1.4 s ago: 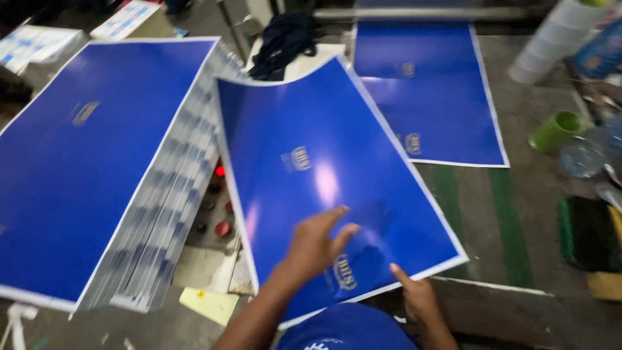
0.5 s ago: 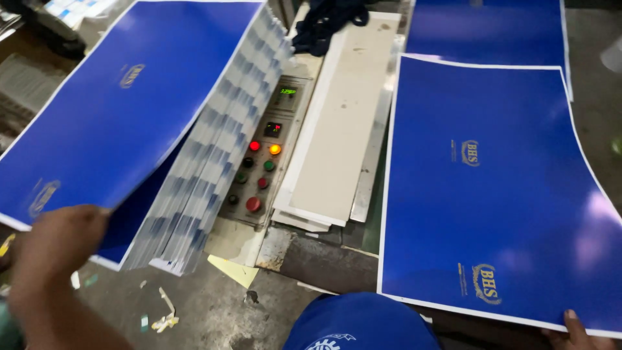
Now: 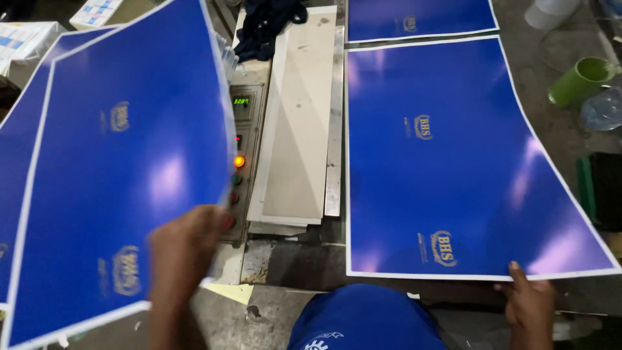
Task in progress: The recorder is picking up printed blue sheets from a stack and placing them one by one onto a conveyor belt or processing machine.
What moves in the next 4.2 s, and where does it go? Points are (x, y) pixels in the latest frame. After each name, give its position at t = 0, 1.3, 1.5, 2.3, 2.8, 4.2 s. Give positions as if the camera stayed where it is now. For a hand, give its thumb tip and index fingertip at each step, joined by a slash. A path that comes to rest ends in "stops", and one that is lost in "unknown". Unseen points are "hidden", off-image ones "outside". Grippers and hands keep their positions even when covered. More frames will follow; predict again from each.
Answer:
blue printed sheet: (452, 165) (460, 51) (460, 51) (460, 51) (460, 51) hidden
blue printed sheet: (126, 175) (326, 174) (360, 161) (452, 158) (460, 163) (447, 60)
blue printed sheet: (15, 160) (15, 160) (15, 160) (54, 155) (110, 164) (356, 165)
left hand: (222, 215)/(215, 218) (434, 200)/(429, 191) (419, 220)/(410, 196) (93, 271)/(79, 278) (188, 210)/(181, 212) (365, 203)/(362, 188)
right hand: (514, 264)/(522, 256) (406, 256)/(405, 248) (432, 243)/(426, 243) (540, 263)/(548, 252) (527, 268)/(532, 261) (438, 246)/(436, 245)

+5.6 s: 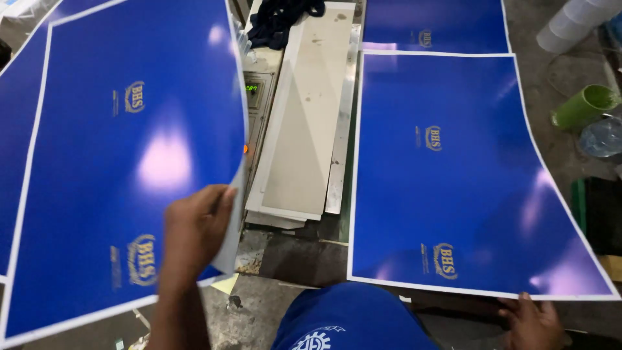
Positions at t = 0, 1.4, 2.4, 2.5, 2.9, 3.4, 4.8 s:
blue printed sheet: (462, 175) (453, 12) (453, 12) (453, 12) (453, 12) (453, 12) hidden
blue printed sheet: (131, 165) (341, 170) (468, 175) (465, 177) (456, 176) (450, 136) outside
blue printed sheet: (17, 136) (17, 136) (108, 149) (114, 150) (134, 153) (154, 163) (406, 166)
left hand: (234, 193)/(231, 194) (377, 201)/(375, 187) unknown
right hand: (522, 294)/(530, 283) (409, 254)/(409, 251) (530, 285)/(533, 282) (531, 289)/(533, 287) (508, 284)/(514, 276) (482, 220)/(481, 219) (491, 246)/(492, 240)

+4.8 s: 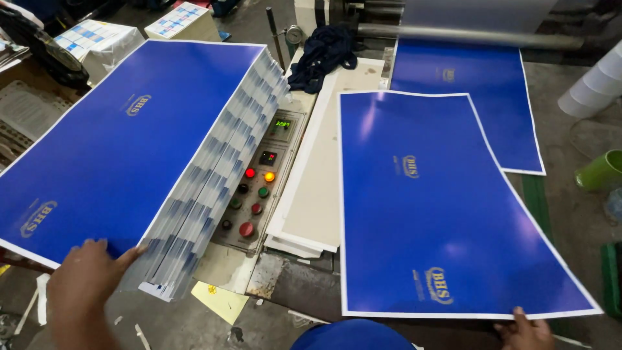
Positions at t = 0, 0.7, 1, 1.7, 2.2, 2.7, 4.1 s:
blue printed sheet: (432, 209) (497, 216) (503, 218) (484, 145) stops
blue printed sheet: (121, 146) (168, 135) (228, 174) (241, 180) (328, 189) (409, 207) (474, 219)
blue printed sheet: hidden (149, 154) (149, 154) (149, 154) (149, 154) (149, 154) (235, 165)
left hand: (146, 242)/(110, 250) (175, 218)/(170, 225) (290, 214)/(287, 217) (329, 237)/(334, 227) (427, 263)/(426, 247) (218, 204)/(215, 198) (290, 210)/(290, 210)
right hand: (515, 308)/(517, 302) outside outside (503, 283)/(508, 276) (406, 297)/(405, 285) (479, 306)/(484, 296) (531, 337)/(535, 328)

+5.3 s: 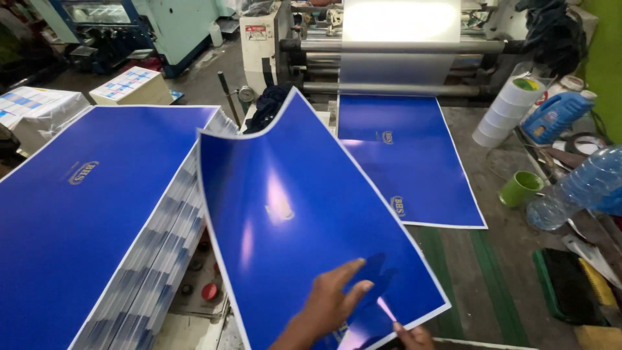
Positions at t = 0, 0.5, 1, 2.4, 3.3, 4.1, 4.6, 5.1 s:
blue printed sheet: (311, 233) hidden hidden (404, 140) stops
blue printed sheet: (83, 214) (83, 214) (76, 207) (253, 277) (362, 273) (428, 256) (417, 237) (386, 129)
blue printed sheet: hidden hidden (103, 273) (103, 273) (103, 273) (74, 203) (69, 190) (127, 208)
left hand: (364, 282)/(358, 260) (92, 307)/(49, 308) (59, 311)/(50, 313) (321, 322)/(320, 305) (124, 310)/(128, 301) unknown

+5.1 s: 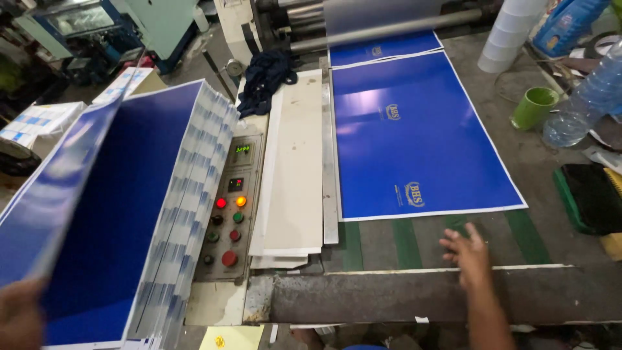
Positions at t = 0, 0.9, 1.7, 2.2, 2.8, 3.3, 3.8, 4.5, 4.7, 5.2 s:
blue printed sheet: (136, 198) (308, 216) (419, 199) (410, 173) (361, 77) stops
blue printed sheet: (121, 209) (121, 209) (79, 205) (77, 210) (79, 207) (237, 212) (391, 195) (441, 214) (442, 214) (420, 179)
blue printed sheet: hidden hidden hidden hidden (51, 241) (51, 241) (51, 241) (106, 215) (105, 211) (76, 216)
right hand: (452, 234)/(463, 222) (413, 267)/(413, 270) (553, 307)/(552, 293) (507, 280)/(510, 271) (448, 245)/(454, 233) (350, 293)/(346, 275) (487, 275)/(488, 263) (567, 328)/(565, 322) (559, 328)/(561, 316) (513, 254)/(512, 252)

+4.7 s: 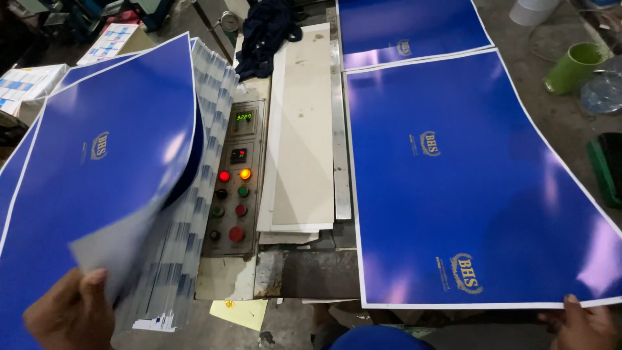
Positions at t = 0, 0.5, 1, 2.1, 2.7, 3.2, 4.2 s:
blue printed sheet: (462, 185) (440, 147) (415, 24) stops
blue printed sheet: (97, 190) (64, 197) (138, 224) (449, 190) (464, 192) (445, 160) (435, 78)
blue printed sheet: hidden (174, 197) (174, 197) (174, 197) (119, 196) (97, 208) (286, 189)
left hand: (100, 270)/(101, 290) (66, 290)/(96, 293) (290, 238)/(288, 238) (236, 291)/(206, 248) (188, 251)/(177, 253) (125, 253)/(136, 258) (348, 272)/(342, 251)
right hand: (570, 297)/(572, 286) (530, 224)/(528, 222) (391, 248)/(390, 227) (547, 273)/(548, 261) (561, 297)/(571, 282) (515, 251)/(519, 239) (390, 243)/(386, 240)

